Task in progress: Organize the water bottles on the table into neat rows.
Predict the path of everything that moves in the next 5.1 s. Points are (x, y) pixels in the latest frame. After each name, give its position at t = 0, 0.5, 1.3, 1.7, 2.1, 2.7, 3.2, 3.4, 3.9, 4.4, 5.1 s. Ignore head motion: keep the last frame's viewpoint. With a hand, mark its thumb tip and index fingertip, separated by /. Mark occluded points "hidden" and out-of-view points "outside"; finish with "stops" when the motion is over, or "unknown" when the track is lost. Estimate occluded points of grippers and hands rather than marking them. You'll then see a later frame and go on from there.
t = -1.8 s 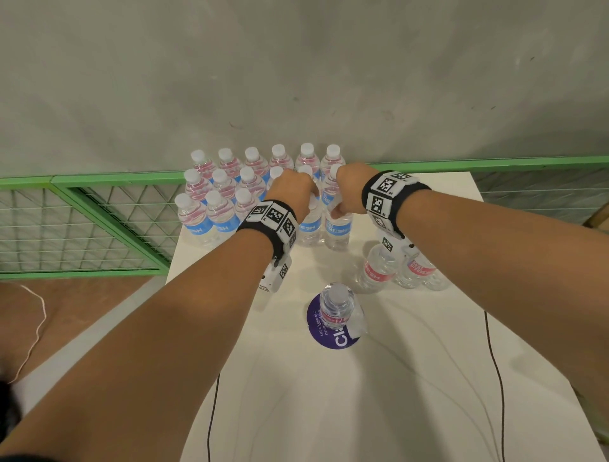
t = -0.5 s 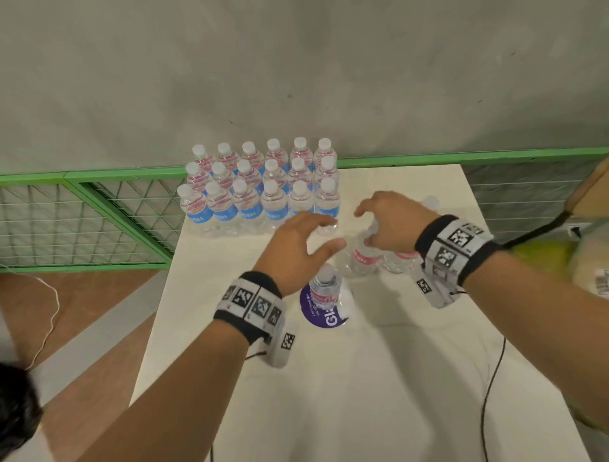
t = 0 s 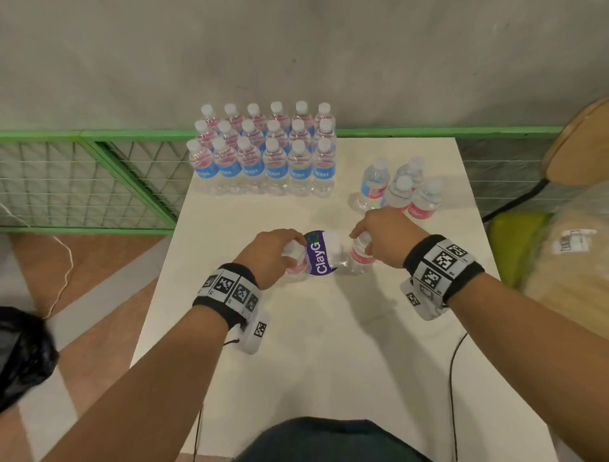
small clear water bottle: (296, 260) (209, 281) (193, 195) (194, 192) (198, 192) (203, 190) (202, 189) (202, 189) (202, 189) (197, 180) (197, 180)
small clear water bottle: (360, 254) (280, 281) (224, 195) (224, 193) (224, 192) (221, 189) (219, 188) (221, 188) (222, 186) (223, 180) (223, 180)
left hand: (291, 262)/(303, 244) (196, 283)/(209, 264) (186, 195)/(189, 169) (194, 168)/(179, 156) (193, 175)/(191, 160) (192, 178)/(193, 164) (189, 177)/(191, 167) (189, 179)/(192, 168) (190, 183)/(190, 160) (291, 232)/(301, 218) (407, 203)/(409, 190)
right hand: (371, 242)/(352, 232) (284, 280)/(270, 264) (213, 184)/(214, 169) (213, 178)/(213, 164) (213, 176)/(215, 164) (201, 175)/(219, 162) (211, 179)/(209, 166) (216, 178)/(215, 166) (212, 182)/(220, 159) (356, 205)/(358, 197) (433, 206)/(428, 188)

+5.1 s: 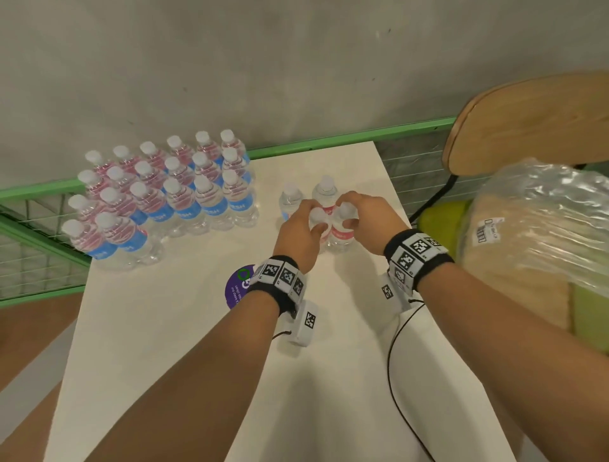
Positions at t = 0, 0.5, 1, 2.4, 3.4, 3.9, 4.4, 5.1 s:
small clear water bottle: (319, 227) (267, 327) (149, 304) (147, 237) (142, 238) (140, 239) (134, 225) (134, 225)
small clear water bottle: (343, 226) (317, 299) (170, 303) (172, 237) (172, 234) (175, 225) stops
small clear water bottle: (290, 202) (290, 202) (290, 202) (290, 202) (290, 202) (290, 202) (290, 202) (247, 238)
small clear water bottle: (325, 193) (325, 193) (325, 193) (325, 193) (325, 193) (325, 193) (325, 193) (290, 227)
left hand: (322, 225)/(321, 211) (255, 324)/(266, 301) (132, 305)/(136, 282) (130, 225)/(140, 207) (121, 231)/(140, 213) (129, 227)/(135, 197) (294, 227)/(287, 182) (227, 227)/(246, 221)
right hand: (349, 223)/(341, 205) (325, 298)/(312, 280) (177, 307)/(163, 307) (164, 229)/(171, 215) (167, 227)/(169, 208) (170, 222)/(179, 201) (330, 193)/(326, 162) (302, 219)/(284, 204)

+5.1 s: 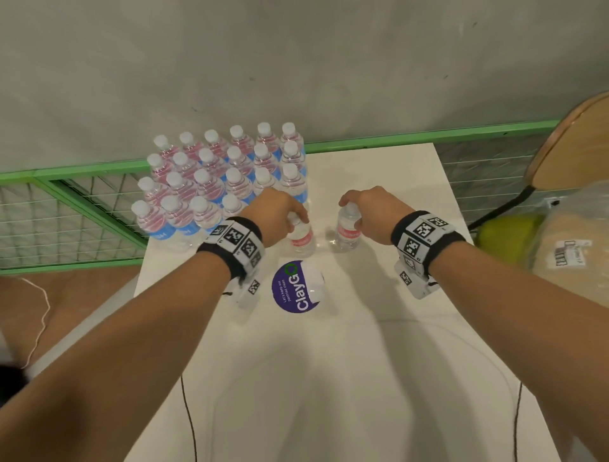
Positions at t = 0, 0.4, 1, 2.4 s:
small clear water bottle: (301, 234) (272, 231) (272, 228) (271, 219)
small clear water bottle: (347, 228) (310, 222) (304, 221) (290, 214)
left hand: (287, 222)/(306, 218) (250, 217)/(269, 225) (271, 207)/(264, 198) (257, 204)/(252, 188)
right hand: (362, 221)/(344, 203) (307, 217)/(315, 200) (302, 215)/(311, 198) (285, 217)/(291, 188)

